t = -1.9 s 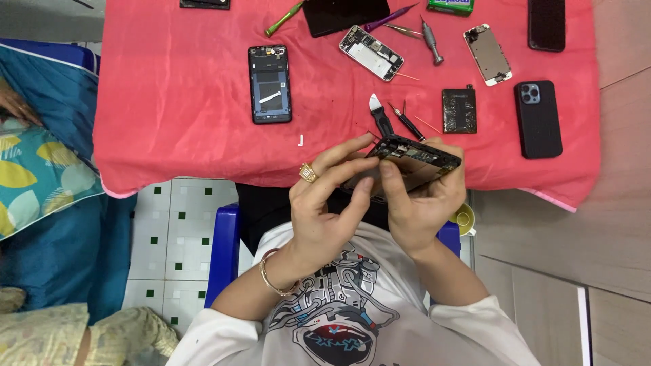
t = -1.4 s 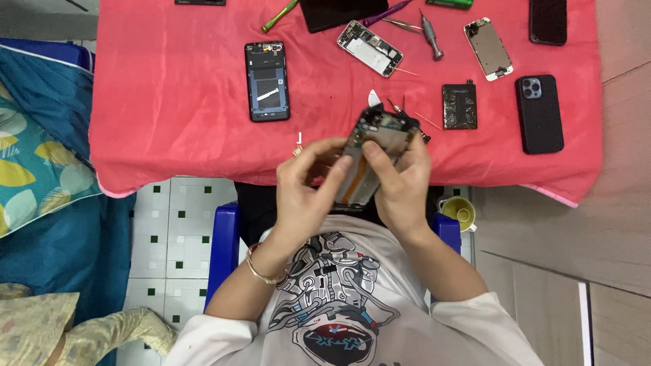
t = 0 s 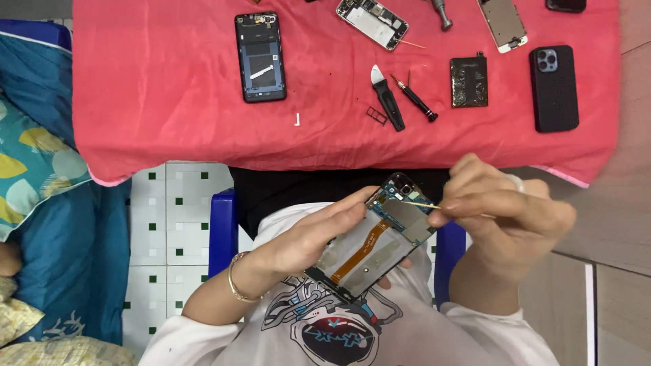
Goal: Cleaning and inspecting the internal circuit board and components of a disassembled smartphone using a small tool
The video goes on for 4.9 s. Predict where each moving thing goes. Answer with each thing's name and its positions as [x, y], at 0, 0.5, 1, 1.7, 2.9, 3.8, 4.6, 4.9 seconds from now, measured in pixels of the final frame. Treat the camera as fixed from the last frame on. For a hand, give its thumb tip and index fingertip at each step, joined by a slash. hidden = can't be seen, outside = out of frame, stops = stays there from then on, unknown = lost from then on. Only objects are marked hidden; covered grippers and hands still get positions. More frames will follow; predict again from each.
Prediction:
opened smartphone with orange ribbon cable: [374, 238] [369, 236] [368, 230] [368, 228] [368, 225] [367, 224] stops
wooden toothpick: [448, 209] [407, 189] [415, 183] [412, 183] [396, 191] [391, 191] [392, 179] [391, 176]
right hand: [453, 214]/[448, 203] [426, 190]/[413, 186] [424, 182]/[413, 179] [416, 181]/[404, 181] [408, 185]/[398, 185] [403, 189]/[395, 185] [384, 178]/[392, 170] [386, 170]/[393, 169]

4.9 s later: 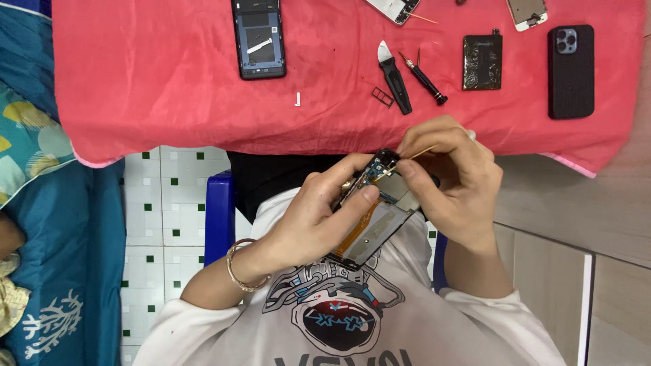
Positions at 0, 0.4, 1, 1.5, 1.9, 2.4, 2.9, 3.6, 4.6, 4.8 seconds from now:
wooden toothpick: [405, 163] [411, 162] [416, 168] [410, 183] [410, 187] [409, 191] stops
left hand: [376, 189]/[388, 168] [362, 181]/[386, 166] [364, 191]/[365, 176] [367, 191]/[363, 183] [369, 194]/[359, 185] [366, 197]/[360, 188] [368, 200]/[359, 191] [363, 194]/[361, 187] [367, 197]/[367, 185] [367, 197]/[368, 185]
right hand: [400, 156]/[407, 155] [404, 158]/[413, 152] [410, 166]/[421, 158] [405, 180]/[422, 172] [406, 180]/[420, 171] [406, 185]/[425, 178] [406, 188]/[426, 178] [409, 186]/[424, 175] [405, 187]/[418, 179] [404, 189]/[418, 181]

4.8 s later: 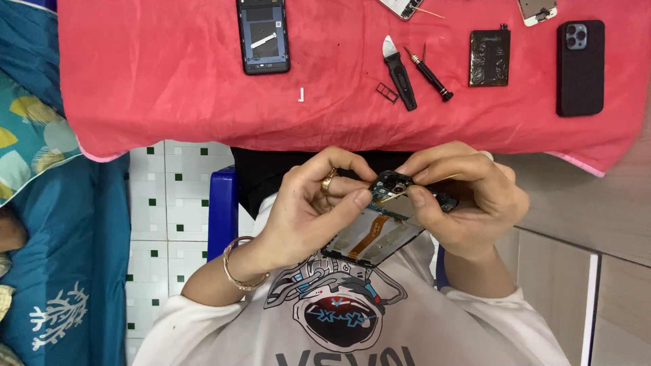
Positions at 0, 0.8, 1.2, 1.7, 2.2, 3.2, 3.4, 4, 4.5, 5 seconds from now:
left hand: [369, 194]/[370, 181] [360, 201]/[371, 180] [360, 200]/[356, 176] [366, 202]/[361, 188] [366, 203]/[361, 191] [368, 203]/[362, 195] [368, 204]/[362, 195] [363, 198]/[359, 194] [364, 204]/[359, 199] [367, 202]/[366, 198]
right hand: [407, 185]/[421, 177] [397, 189]/[413, 178] [404, 183]/[419, 175] [412, 184]/[427, 180] [412, 191]/[427, 183] [413, 186]/[431, 180] [414, 185]/[431, 181] [408, 193]/[427, 186] [410, 190]/[428, 183] [413, 186]/[434, 180]

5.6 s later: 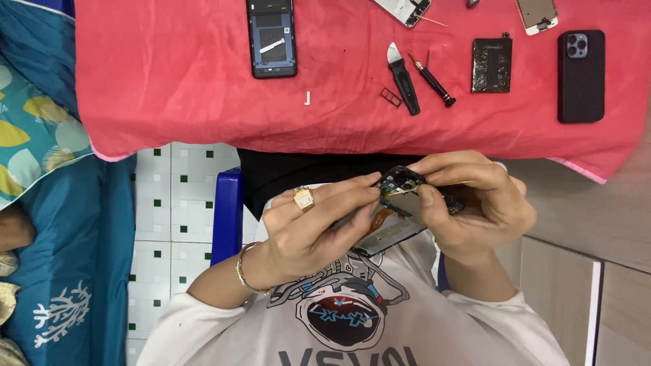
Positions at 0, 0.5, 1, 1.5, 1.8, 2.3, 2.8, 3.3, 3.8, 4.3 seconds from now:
opened smartphone with orange ribbon cable: [394, 210] [395, 211] [395, 211] [388, 214] [383, 221] [388, 227] [387, 230] [388, 218] [384, 201] [384, 190]
wooden toothpick: [422, 188] [427, 186] [427, 186] [420, 192] [416, 191] [413, 190] [413, 190] [413, 178] [416, 150] [416, 144]
left hand: [376, 197]/[374, 189] [381, 201]/[374, 188] [383, 203]/[376, 187] [367, 199]/[368, 186] [365, 206]/[370, 189] [365, 210]/[375, 192] [365, 211]/[372, 193] [370, 196]/[378, 176] [374, 186]/[371, 165] [371, 174]/[368, 163]
right hand: [420, 179]/[439, 177] [427, 181]/[442, 175] [425, 179]/[443, 174] [415, 186]/[433, 179] [405, 184]/[422, 181] [397, 186]/[412, 179] [398, 186]/[412, 179] [407, 169]/[420, 168] [403, 149]/[415, 148] [400, 143]/[411, 138]

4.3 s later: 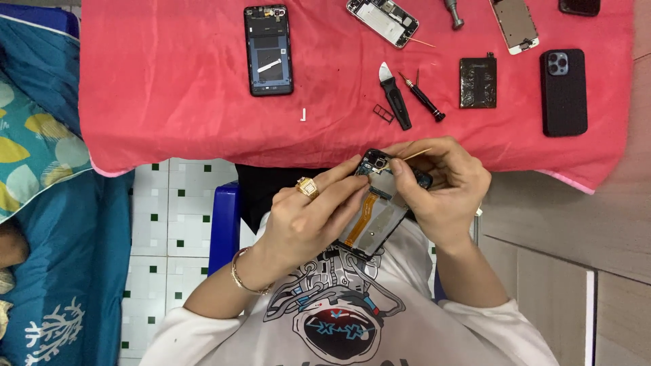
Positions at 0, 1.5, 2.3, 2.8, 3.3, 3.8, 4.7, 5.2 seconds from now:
opened smartphone with orange ribbon cable: [376, 202] [381, 170] [383, 192] [401, 213] [404, 216] [386, 217] [379, 225] [379, 224]
wooden toothpick: [406, 159] [411, 115] [523, 122] hidden hidden hidden hidden hidden
left hand: [364, 187]/[361, 177] [284, 105]/[288, 99] [366, 192]/[358, 162] [375, 215]/[365, 188] [366, 216]/[365, 191] [353, 207]/[347, 198] [340, 218]/[336, 214] [342, 213]/[338, 205]
right hand: [391, 158]/[401, 153] [398, 114]/[409, 111] [530, 120]/[514, 121] [420, 198]/[421, 188] [424, 204]/[423, 193] [397, 223]/[404, 197] [382, 233]/[388, 205] [384, 232]/[392, 205]

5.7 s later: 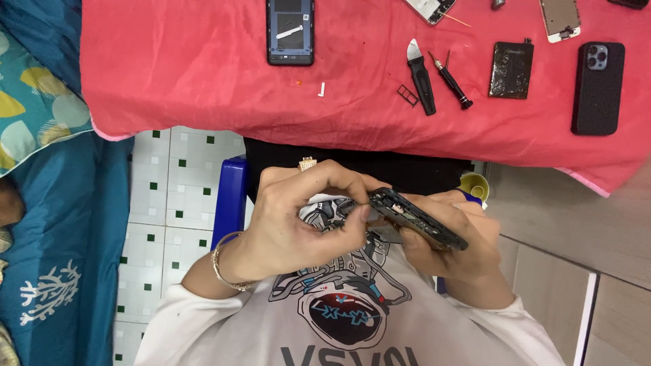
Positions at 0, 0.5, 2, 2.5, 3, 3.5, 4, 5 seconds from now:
opened smartphone with orange ribbon cable: [406, 219] [403, 219] [395, 212] [395, 206] [398, 186] [403, 192] stops
left hand: [364, 206]/[361, 201] [355, 204]/[357, 198] [359, 190]/[353, 188] [363, 190]/[359, 185] [380, 185]/[383, 135] [378, 171]/[376, 157] [379, 172]/[377, 158] [377, 176]/[364, 158]
right hand: [404, 227]/[413, 198] [400, 231]/[407, 199] [398, 220]/[405, 192] [405, 212]/[408, 184] [422, 183]/[417, 183] [423, 180]/[419, 181] [421, 186]/[421, 171] [423, 182]/[421, 179]

